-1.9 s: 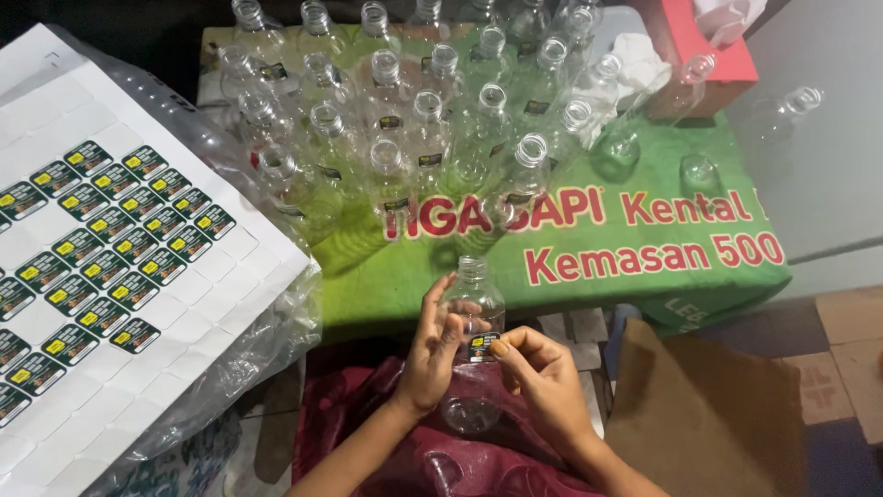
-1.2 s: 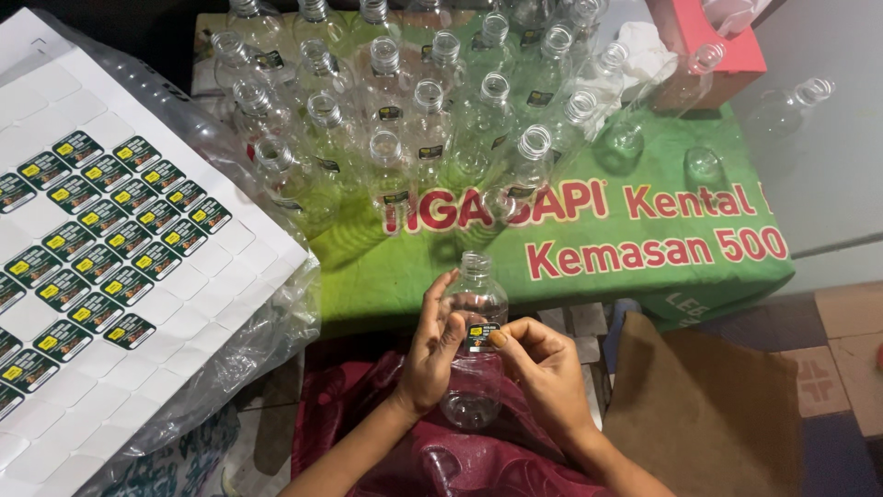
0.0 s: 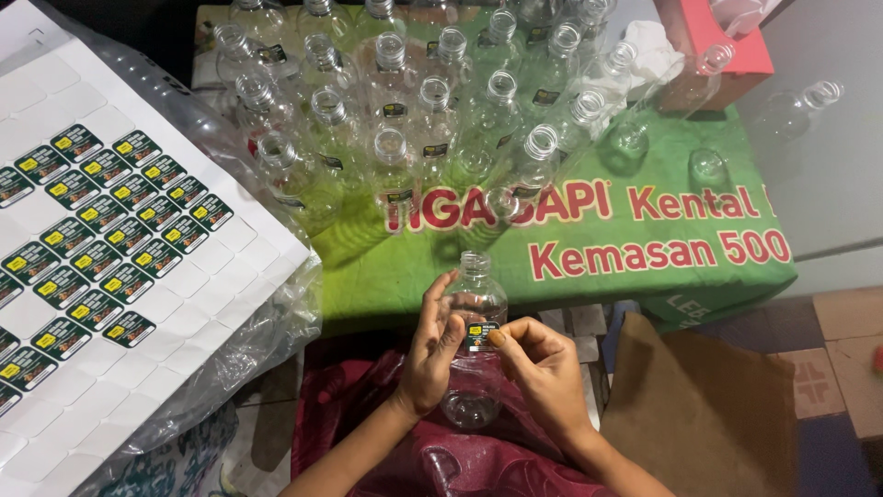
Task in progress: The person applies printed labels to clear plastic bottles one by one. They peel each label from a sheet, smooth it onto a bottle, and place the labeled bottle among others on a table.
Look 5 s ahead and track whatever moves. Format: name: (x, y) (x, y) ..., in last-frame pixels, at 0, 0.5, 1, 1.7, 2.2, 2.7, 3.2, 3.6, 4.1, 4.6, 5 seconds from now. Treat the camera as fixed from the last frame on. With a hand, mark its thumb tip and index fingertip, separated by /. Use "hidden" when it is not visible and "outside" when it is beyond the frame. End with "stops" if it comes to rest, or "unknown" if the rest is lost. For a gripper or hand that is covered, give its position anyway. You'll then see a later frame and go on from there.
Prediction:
clear plastic bottle: (473, 342) (473, 342) (472, 342) (464, 334) (469, 338) (471, 339) (467, 338) (456, 302) (473, 224) (474, 199) (501, 183)
small dark printed label: (483, 338) (484, 337) (482, 338) (471, 329) (478, 333) (479, 333) (471, 324) (467, 304) (475, 230) (467, 211) hidden
left hand: (459, 320)/(455, 271) (467, 323)/(455, 272) (464, 322)/(455, 272) (453, 318)/(438, 269) (460, 321)/(448, 271) (462, 322)/(450, 271) (451, 310)/(444, 263) (446, 315)/(429, 241) (463, 278)/(437, 222) (466, 263)/(437, 212) (487, 288)/(492, 257)
right hand: (495, 337)/(494, 346) (495, 338)/(494, 346) (507, 328)/(497, 349) (516, 325)/(493, 333) (500, 331)/(509, 305) (501, 323)/(509, 304) (492, 343)/(500, 300) (445, 352)/(471, 271) (456, 245)/(500, 208) (455, 226)/(498, 195) (518, 259)/(541, 235)

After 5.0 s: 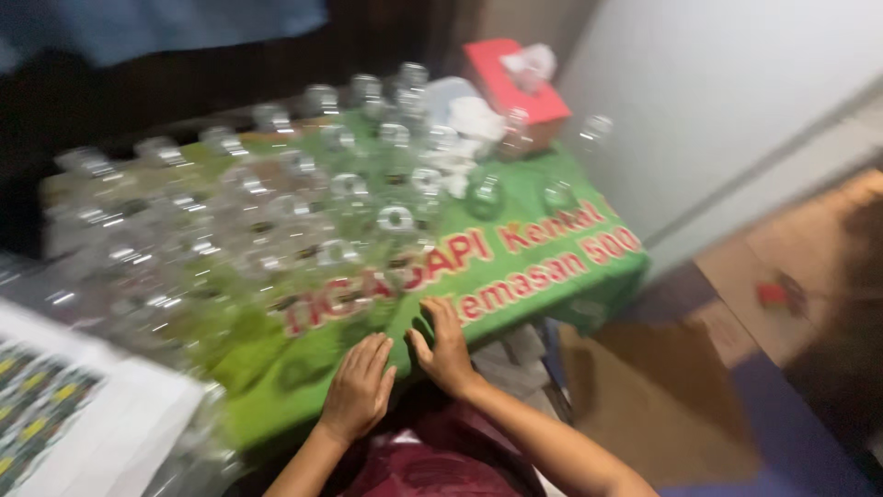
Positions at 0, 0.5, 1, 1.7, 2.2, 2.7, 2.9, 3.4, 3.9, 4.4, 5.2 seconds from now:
clear plastic bottle: (498, 162) (498, 162) (498, 162) (498, 162) (503, 160) (505, 183) (499, 218) (430, 338) (256, 427) (198, 449) (198, 449)
left hand: (393, 370)/(387, 340) (476, 284)/(466, 250) (484, 237)/(469, 206) (492, 208)/(464, 165) (486, 211)/(471, 168) (476, 248)/(468, 199) (470, 273)/(466, 225) (418, 391)/(399, 340) (296, 454)/(255, 414) (259, 469)/(221, 447) outside
right hand: (413, 331)/(424, 303) (486, 263)/(507, 239) (500, 234)/(516, 210) (493, 201)/(525, 174) (483, 194)/(524, 162) (474, 216)/(501, 191) (469, 249)/(496, 222) (415, 361)/(431, 312) (288, 434)/(298, 373) (271, 439)/(286, 380) outside

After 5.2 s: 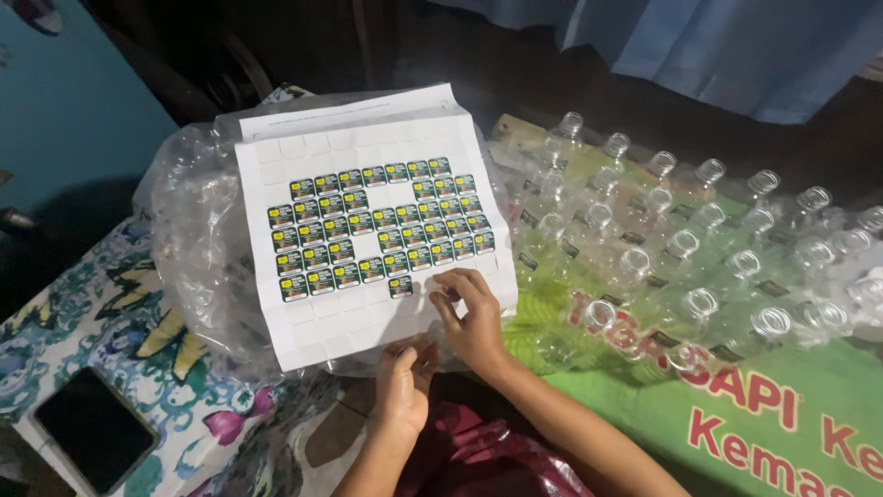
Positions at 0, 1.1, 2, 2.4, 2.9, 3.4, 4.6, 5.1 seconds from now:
small dark printed label: (400, 287) (400, 287) (400, 287) (400, 287) (400, 287) (403, 282) (404, 301) (496, 380)
left hand: (415, 342)/(410, 336) (403, 317)/(406, 297) (405, 314)/(402, 299) (406, 315)/(403, 300) (398, 315)/(400, 304) (398, 317)/(400, 307) (387, 316)/(395, 310) (479, 384)/(480, 355)
right hand: (434, 296)/(436, 277) (411, 294)/(417, 265) (416, 287)/(421, 273) (417, 286)/(422, 274) (421, 287)/(425, 271) (405, 287)/(416, 277) (411, 304)/(417, 296) (511, 388)/(515, 386)

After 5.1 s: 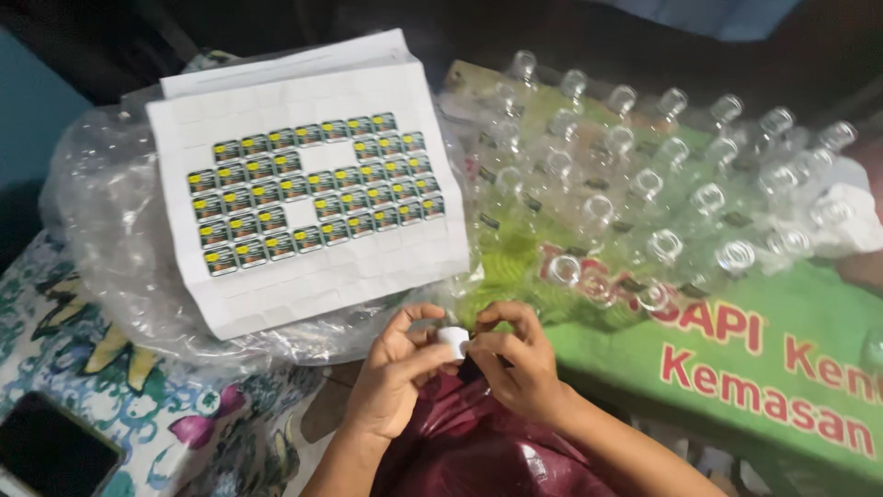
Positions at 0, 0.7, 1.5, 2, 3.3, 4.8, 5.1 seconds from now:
small dark printed label: (453, 341) (509, 361) (525, 364) (538, 374) (568, 369) (576, 372) (568, 376)
left hand: (439, 346)/(439, 316) (500, 374)/(486, 337) (512, 369)/(506, 341) (518, 370)/(513, 334) (541, 364)/(543, 351) (548, 371)/(554, 364) (537, 371)/(544, 366)
right hand: (473, 346)/(474, 344) (514, 377)/(529, 357) (527, 374)/(544, 355) (543, 383)/(549, 345) (544, 377)/(540, 361) (558, 383)/(559, 366) (550, 389)/(549, 374)

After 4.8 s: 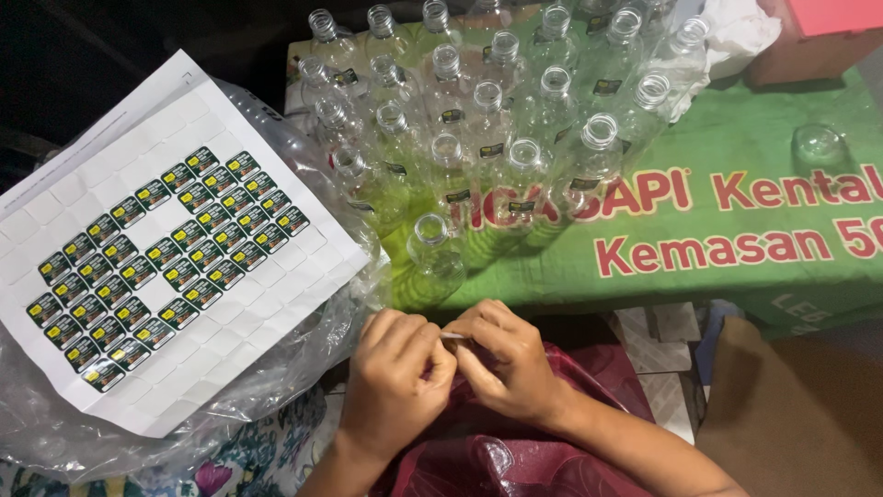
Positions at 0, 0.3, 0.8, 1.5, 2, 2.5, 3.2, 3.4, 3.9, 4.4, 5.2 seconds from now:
clear plastic bottle: (435, 255) (435, 255) (435, 255) (435, 255) (435, 255) (435, 255) (435, 255) (435, 255) (435, 255) (429, 248) (477, 348)
small dark printed label: (451, 335) (447, 342) (449, 341) (450, 343) (451, 334) (441, 309) (462, 339) (447, 320) (462, 307) (519, 265) (518, 232)
left hand: (436, 341)/(435, 334) (430, 344)/(431, 338) (436, 350)/(431, 339) (408, 342)/(404, 322) (441, 351)/(440, 337) (431, 341)/(437, 312) (455, 342)/(449, 335) (437, 324)/(440, 321) (456, 324)/(451, 309) (467, 265)/(401, 221) (451, 347)/(455, 271)
right hand: (459, 345)/(450, 330) (453, 354)/(444, 341) (453, 345)/(446, 349) (453, 348)/(449, 348) (460, 343)/(446, 314) (466, 327)/(460, 310) (479, 349)/(483, 337) (496, 304)/(496, 273) (474, 315)/(476, 309) (530, 276)/(526, 269) (489, 320)/(523, 242)

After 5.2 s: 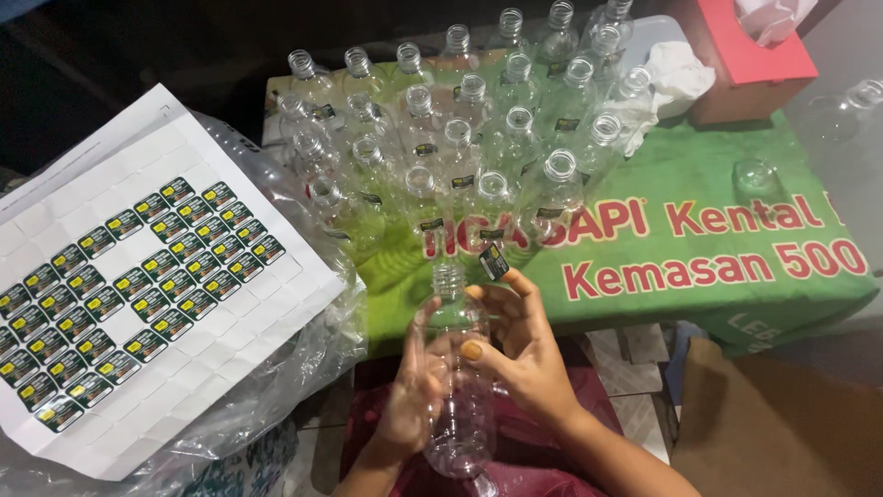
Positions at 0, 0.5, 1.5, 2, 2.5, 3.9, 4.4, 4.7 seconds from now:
clear plastic bottle: (457, 376) (464, 366) (435, 373) (446, 355) (467, 360) (457, 370) (454, 366) (449, 348)
small dark printed label: (494, 262) (501, 254) (500, 262) (484, 258) (492, 250) (494, 291) (500, 292) (517, 245)
left hand: (432, 375)/(434, 301) (417, 343)/(442, 298) (416, 320)/(482, 329) (396, 326)/(423, 281) (447, 368)/(419, 281) (444, 386)/(461, 307) (452, 377)/(453, 303) (449, 341)/(412, 286)
right hand: (468, 348)/(498, 272) (484, 355)/(506, 267) (484, 327)/(503, 271) (468, 368)/(487, 266) (502, 317)/(496, 262) (502, 299)/(485, 293) (506, 297)/(504, 297) (482, 354)/(525, 260)

